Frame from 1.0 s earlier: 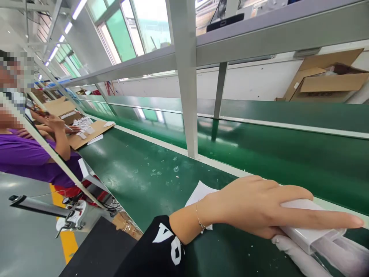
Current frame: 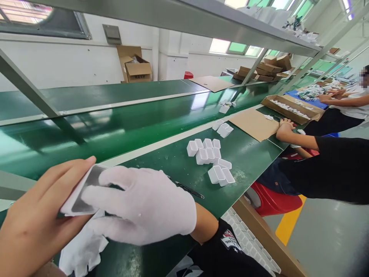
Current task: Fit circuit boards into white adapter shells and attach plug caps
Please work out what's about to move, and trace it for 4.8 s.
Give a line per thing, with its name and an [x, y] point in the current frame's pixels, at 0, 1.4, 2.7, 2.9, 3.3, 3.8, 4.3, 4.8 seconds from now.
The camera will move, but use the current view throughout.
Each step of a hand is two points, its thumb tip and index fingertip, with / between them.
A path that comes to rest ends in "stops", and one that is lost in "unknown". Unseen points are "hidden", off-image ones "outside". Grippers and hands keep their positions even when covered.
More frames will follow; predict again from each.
white adapter shell: [84, 191] [99, 195] [108, 205] [112, 200] [118, 185] [108, 189] [113, 186] [114, 185]
left hand: [89, 191]/[91, 161] [95, 188]/[112, 163] [124, 208]/[127, 177] [124, 199]/[127, 174] [117, 183]/[125, 165] [115, 181]/[119, 162] [116, 179]/[123, 165] [115, 179]/[124, 163]
right hand: [80, 230]/[83, 211] [85, 235]/[76, 215] [106, 247]/[115, 234] [112, 235]/[111, 224] [130, 185]/[131, 179] [108, 210]/[105, 201] [119, 196]/[120, 191] [106, 221]/[107, 198]

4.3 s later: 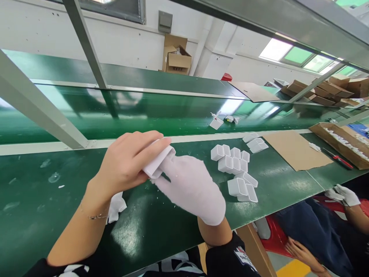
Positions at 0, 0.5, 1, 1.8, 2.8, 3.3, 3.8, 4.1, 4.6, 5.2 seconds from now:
white adapter shell: [158, 160] [158, 159] [155, 161] [145, 163] hidden hidden hidden [124, 187] [129, 199] [126, 196]
circuit board with wired plug cap: [229, 119] [229, 119] [229, 119] [229, 119] [185, 134] [175, 138] [150, 194] [150, 197] [149, 195] [147, 195]
left hand: [159, 155]/[173, 144] [157, 155]/[173, 143] [154, 155]/[172, 142] [141, 159]/[160, 150] unknown
right hand: [154, 171]/[154, 167] [142, 187]/[144, 168] [136, 191]/[137, 171] [204, 144]/[195, 135] unknown

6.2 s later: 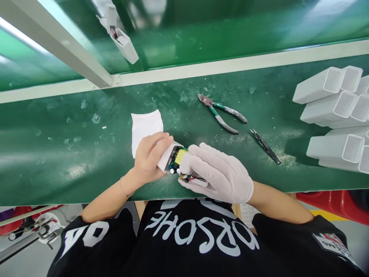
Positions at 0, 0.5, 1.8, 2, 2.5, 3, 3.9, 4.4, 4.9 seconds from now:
white adapter shell: [168, 156] [170, 155] [170, 158] [170, 158] [171, 160] [170, 165] [169, 164] stops
circuit board with wired plug cap: [180, 162] [180, 162] [179, 161] [179, 162] [179, 163] [181, 173] [177, 167] stops
left hand: [172, 154]/[175, 137] [175, 156]/[175, 137] [179, 158]/[178, 141] [177, 157]/[179, 142] [181, 160]/[178, 146] [175, 161]/[175, 148] [175, 160]/[174, 147] [176, 160]/[176, 146] [176, 160]/[177, 145]
right hand: [182, 176]/[188, 163] [182, 177]/[183, 165] [184, 171]/[182, 162] [184, 172]/[182, 163] [183, 172]/[182, 163] [183, 189]/[181, 177] [179, 181]/[182, 172] [178, 180]/[182, 169] [179, 178]/[181, 167]

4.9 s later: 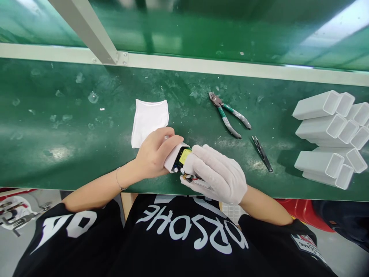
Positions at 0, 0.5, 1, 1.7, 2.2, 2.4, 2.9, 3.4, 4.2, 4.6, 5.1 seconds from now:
white adapter shell: [175, 157] [175, 157] [175, 156] [176, 159] [175, 159] [179, 162] [184, 163] [189, 157] [188, 157] [189, 162] [199, 157]
circuit board with wired plug cap: [183, 161] [184, 161] [185, 160] [184, 162] [183, 162] [186, 166] [187, 166] [186, 159] [189, 160] [188, 165] [198, 167]
left hand: [180, 155]/[185, 140] [180, 156]/[184, 142] [180, 154]/[183, 142] [181, 156]/[185, 144] [182, 157]/[185, 145] [187, 165]/[188, 148] [180, 173]/[194, 154] [184, 175]/[190, 149] [184, 176]/[192, 151] [184, 168]/[200, 151] [198, 169]/[209, 149]
right hand: [183, 174]/[189, 164] [183, 174]/[189, 164] [184, 174]/[189, 164] [182, 175]/[186, 165] [180, 176]/[184, 163] [208, 169]/[196, 144] [180, 174]/[172, 152] [275, 108]/[234, 112] [269, 112]/[225, 125] [223, 130]/[204, 128] [192, 152]/[187, 140]

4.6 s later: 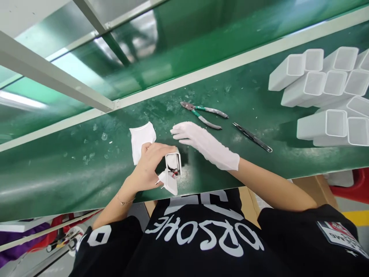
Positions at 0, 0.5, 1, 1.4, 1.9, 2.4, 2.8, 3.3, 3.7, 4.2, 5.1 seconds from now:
white adapter shell: [173, 163] [178, 156] [179, 159] [178, 157] [177, 157] [155, 139] [158, 140] [176, 156] [181, 156] [177, 155] [152, 122]
circuit board with wired plug cap: [172, 165] [179, 165] [180, 166] [179, 161] [177, 161] [178, 160] [178, 160] [178, 159] [179, 159] [177, 157] [145, 112]
left hand: [172, 169]/[177, 152] [183, 167]/[183, 147] [183, 167]/[183, 148] [181, 164]/[180, 146] [184, 166]/[178, 144] [139, 131]/[160, 133] [144, 133]/[164, 134] [181, 169]/[177, 148] [182, 172]/[179, 151] [178, 170]/[172, 147] [137, 114]/[163, 120]
right hand: [180, 130]/[174, 133] [167, 154]/[167, 146] [172, 161]/[165, 141] [174, 146]/[166, 138] [180, 138]/[169, 132] [194, 117]/[175, 126] [193, 120]/[175, 129] [204, 108]/[182, 123] [207, 103]/[183, 120] [212, 96]/[187, 115] [202, 103]/[188, 119]

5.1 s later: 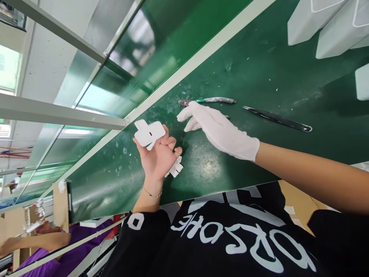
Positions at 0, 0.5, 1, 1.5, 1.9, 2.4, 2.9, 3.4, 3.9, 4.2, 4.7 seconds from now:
white adapter shell: [150, 134] [157, 139] [158, 142] [162, 143] [176, 142] [170, 149] [168, 132] [174, 132] [175, 131] stops
circuit board with wired plug cap: [142, 127] [150, 129] [150, 131] [148, 133] [156, 134] [159, 139] [153, 121] [159, 124] [160, 123] [160, 122] [159, 126]
black tweezers: [277, 119] [277, 119] [277, 119] [277, 119] [277, 119] [277, 119] [277, 119] [277, 119] [198, 124] [193, 130] [188, 132]
left hand: [135, 132]/[161, 129] [141, 136]/[168, 133] [142, 139]/[166, 138] [143, 140]/[167, 138] [156, 144]/[175, 139] [154, 150]/[175, 145] [150, 130]/[168, 129] [157, 131]/[174, 129] stops
right hand: [189, 103]/[181, 124] [185, 110]/[180, 130] [185, 116]/[180, 132] [185, 121]/[180, 134] [185, 124]/[178, 139] [180, 129]/[180, 144] [219, 82]/[236, 98] [243, 99]/[254, 107] [194, 125]/[195, 133] [187, 121]/[194, 144] [188, 132]/[191, 137]

